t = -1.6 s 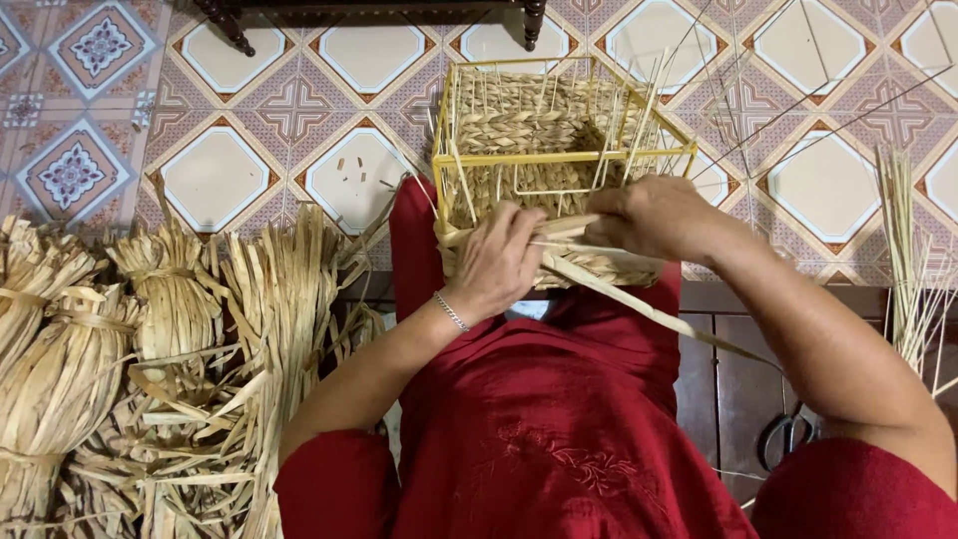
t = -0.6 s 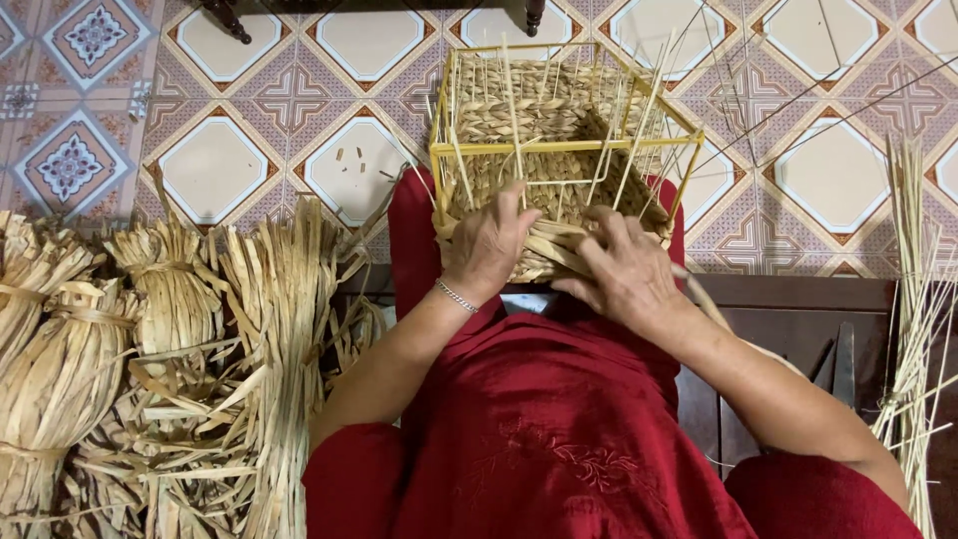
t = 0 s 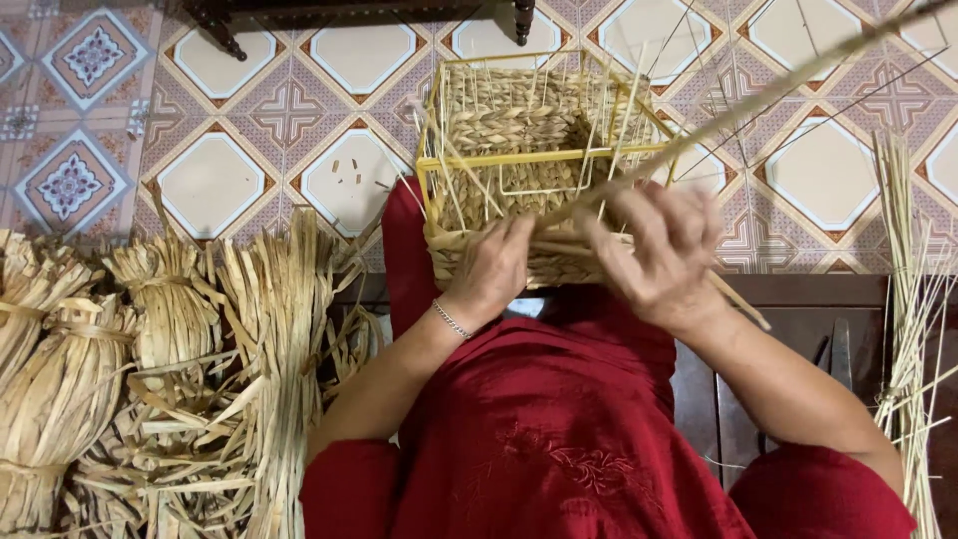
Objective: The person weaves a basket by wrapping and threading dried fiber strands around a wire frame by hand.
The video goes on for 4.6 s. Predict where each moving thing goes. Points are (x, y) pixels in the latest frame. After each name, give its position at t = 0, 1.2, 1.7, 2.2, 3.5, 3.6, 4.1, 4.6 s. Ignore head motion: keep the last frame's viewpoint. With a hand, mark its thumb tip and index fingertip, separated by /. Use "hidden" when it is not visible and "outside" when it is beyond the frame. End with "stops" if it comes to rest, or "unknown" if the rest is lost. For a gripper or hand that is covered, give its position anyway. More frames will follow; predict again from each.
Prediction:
woven basket with yellow wire frame: (536, 171) (534, 184) (532, 176) (537, 170) (523, 161) (518, 154) (526, 169) (521, 177)
dried fiber strand with dark tip: (733, 114) (580, 300) (596, 302) (601, 299) (608, 309) (603, 288) (716, 300) (743, 259)
left hand: (525, 229)/(536, 217) (516, 231)/(519, 235) (526, 228)/(520, 230) (532, 232)/(527, 232) (455, 217)/(448, 220) (518, 216)/(510, 215) (525, 252)/(554, 216) (547, 249)/(550, 228)
right hand: (585, 216)/(586, 203) (575, 219)/(563, 210) (588, 203)/(588, 208) (588, 241)/(584, 246) (651, 258)/(628, 274) (594, 289)/(593, 268) (604, 262)/(601, 227) (610, 241)/(606, 252)

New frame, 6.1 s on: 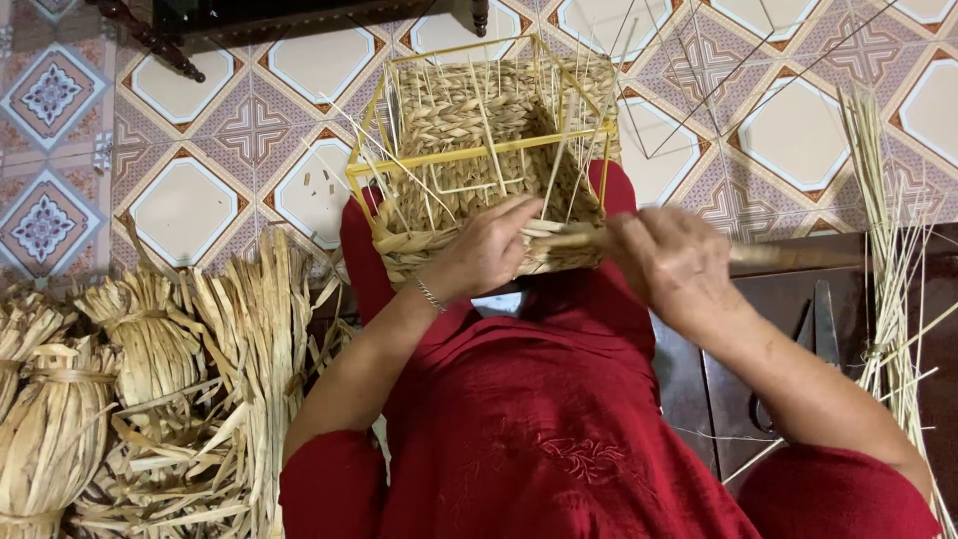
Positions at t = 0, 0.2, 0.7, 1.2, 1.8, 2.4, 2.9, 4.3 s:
woven basket with yellow wire frame: (488, 165) (490, 167) (490, 165) (469, 171) (513, 160) (516, 169) (491, 172) (483, 179)
dried fiber strand with dark tip: (718, 253) (705, 240) (629, 296) (613, 281) (620, 290) (620, 290) (620, 290) (643, 295)
long pale dried fiber strand: hidden hidden hidden hidden hidden (373, 246) (640, 240) (749, 280)
left hand: (520, 240)/(542, 205) (545, 264)/(546, 239) (538, 236)/(532, 230) (518, 204)/(527, 184) (304, 279)/(293, 277) (358, 291)/(356, 281) (501, 259)/(502, 248) (530, 216)/(532, 178)
right hand: (606, 240)/(617, 231) (598, 219)/(600, 217) (578, 232)/(597, 212) (581, 211)/(625, 199) (630, 202)/(644, 218) (627, 215)/(645, 202) (810, 148)/(781, 149) (614, 256)/(636, 229)

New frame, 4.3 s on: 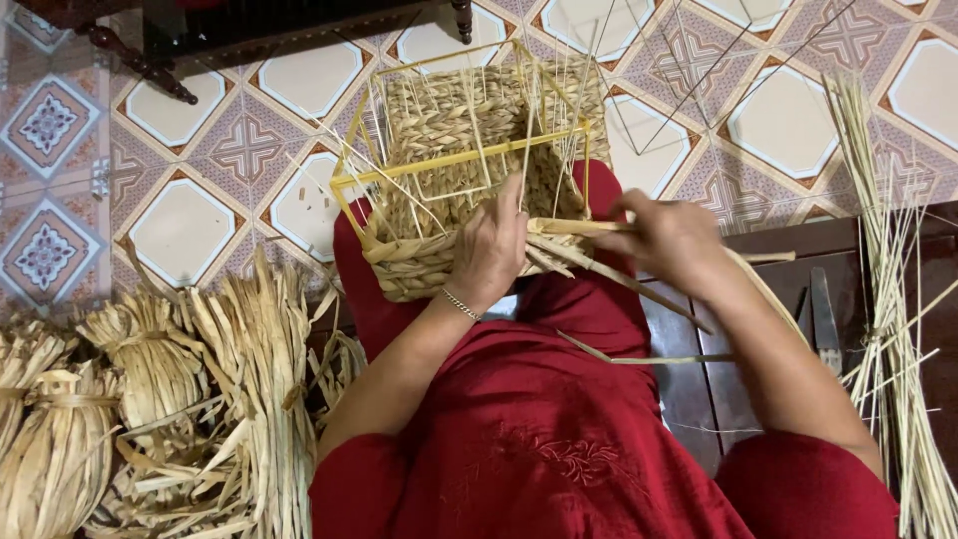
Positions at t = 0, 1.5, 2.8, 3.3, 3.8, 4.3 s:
long pale dried fiber strand: (733, 262) hidden (643, 298) (618, 251) (756, 156) (612, 64)
left hand: (515, 207)/(515, 169) (534, 227)/(552, 212) (546, 231)/(542, 218) (553, 209)/(564, 202) (569, 204)/(574, 201) (575, 210)/(570, 207)
right hand: (601, 245)/(621, 217) (602, 205)/(611, 201) (573, 216)/(603, 215) (617, 256)/(630, 249) (617, 210)/(625, 196) (598, 176)/(585, 157)

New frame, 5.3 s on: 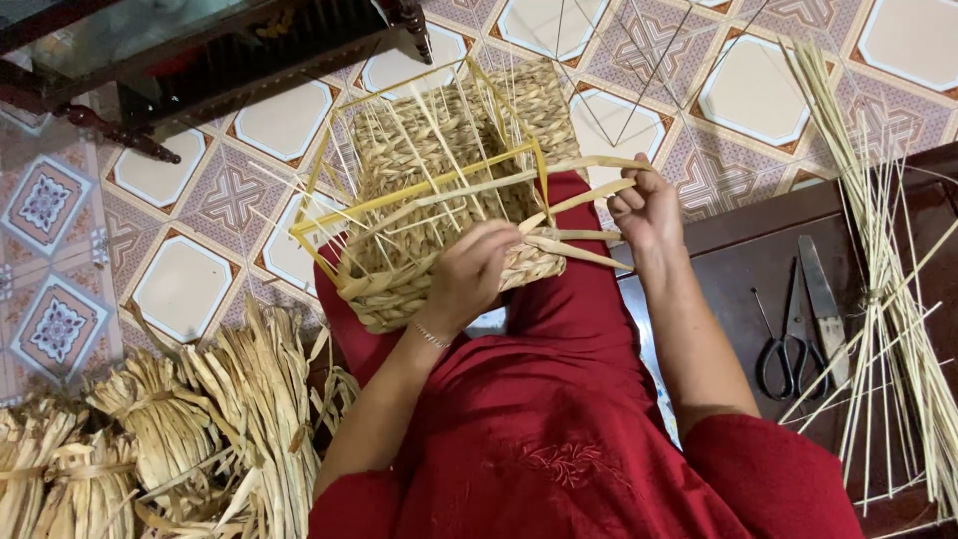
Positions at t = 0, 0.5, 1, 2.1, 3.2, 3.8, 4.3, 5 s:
woven basket with yellow wire frame: (431, 201) (425, 197) (421, 204) (424, 202) (409, 205) (410, 195) stops
long pale dried fiber strand: (584, 163) (659, 191) hidden (459, 415) (448, 398) (429, 401) (338, 310) (331, 288)
left hand: (501, 243)/(516, 240) (472, 254)/(481, 247) (547, 261)/(548, 251) (532, 281)/(541, 262) (511, 246)/(499, 206) (452, 249)/(466, 239) (485, 217)/(488, 206) (455, 250)/(458, 231)
right hand: (635, 174)/(637, 153) (706, 179)/(684, 179) (553, 274)/(542, 290) (543, 202)/(541, 183) (524, 204)/(524, 191) (527, 237)/(510, 214) (517, 215)/(510, 204) (508, 228)/(511, 223)

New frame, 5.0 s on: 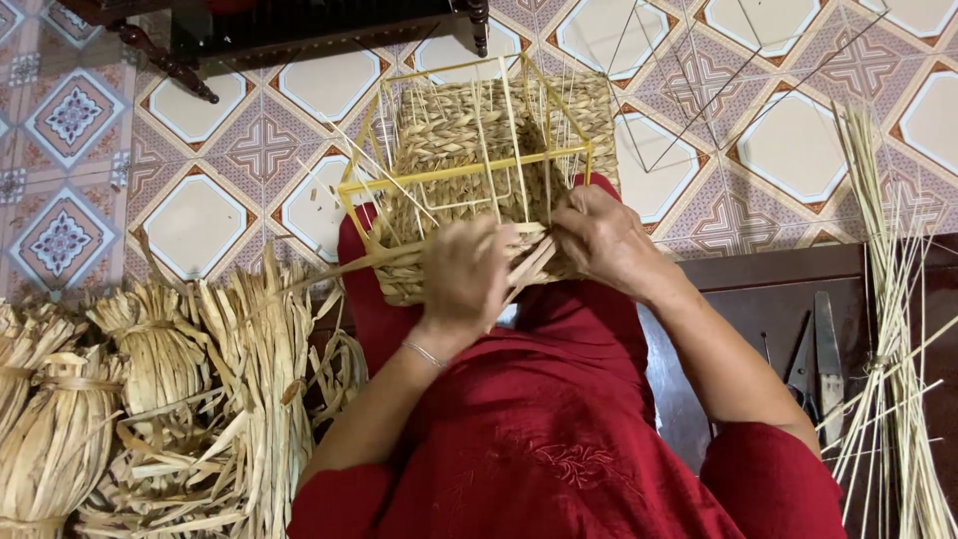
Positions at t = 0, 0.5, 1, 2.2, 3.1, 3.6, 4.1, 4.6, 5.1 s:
woven basket with yellow wire frame: (470, 180) (473, 171) (478, 174) (478, 168) (502, 156) (495, 158) (481, 171) (470, 173) (476, 179)
long pale dried fiber strand: (374, 259) (360, 322) (518, 211) (472, 323) (469, 323) (474, 328) (457, 340) (468, 317) (454, 357)
left hand: (502, 241)/(510, 223) (489, 262)/(515, 242) (524, 218)/(525, 204) (458, 245)/(444, 228) (286, 255)/(283, 252) (288, 265)/(289, 267) (362, 232)/(360, 223) (514, 231)/(502, 222) (500, 269)/(523, 247)
right hand: (556, 229)/(559, 224) (546, 209)/(544, 195) (549, 213)/(549, 206) (528, 192)/(546, 183) (574, 194)/(585, 174) (559, 197)/(569, 183) (547, 211)/(553, 199) (543, 233)/(544, 231) (534, 204)/(544, 184)

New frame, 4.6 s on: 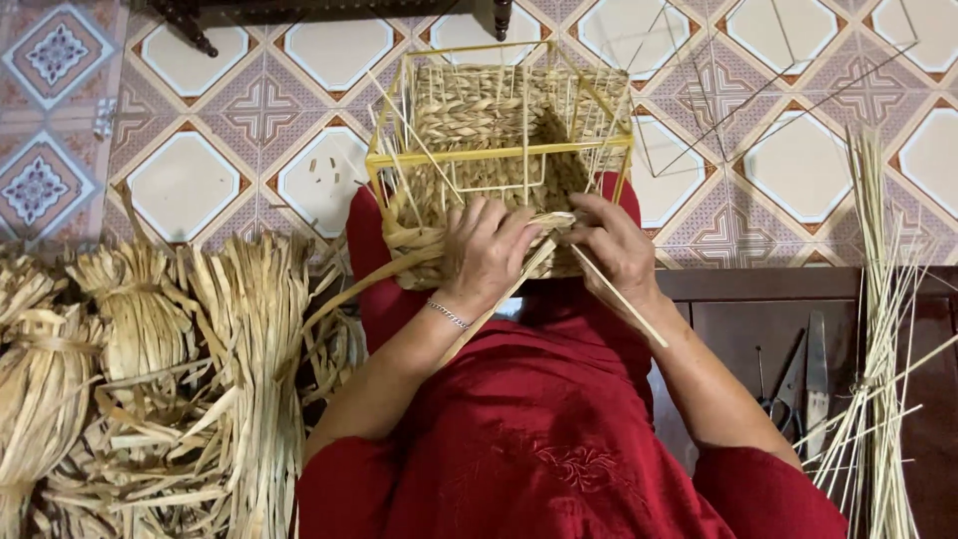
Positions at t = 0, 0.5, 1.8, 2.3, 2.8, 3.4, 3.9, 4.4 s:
long pale dried fiber strand: (486, 314) (467, 353) (469, 328) (468, 342) (464, 346) (263, 235) (375, 99) (527, 91)
tan dried fiber strand: (374, 277) (371, 287) (435, 301) (552, 371) (363, 294) (295, 255) hidden hidden
left hand: (538, 231)/(528, 220) (522, 268)/(549, 249) (467, 232)/(483, 206) (508, 220)/(496, 189) (445, 288)/(453, 293) (491, 236)/(489, 240) (499, 211)/(511, 208) (502, 215)/(511, 197)
right hand: (570, 236)/(573, 234) (560, 205)/(573, 186) (538, 230)/(546, 226) (539, 229)/(543, 221) (536, 206)/(553, 185) (530, 221)/(534, 211) (520, 232)/(532, 206) (540, 198)/(562, 159)

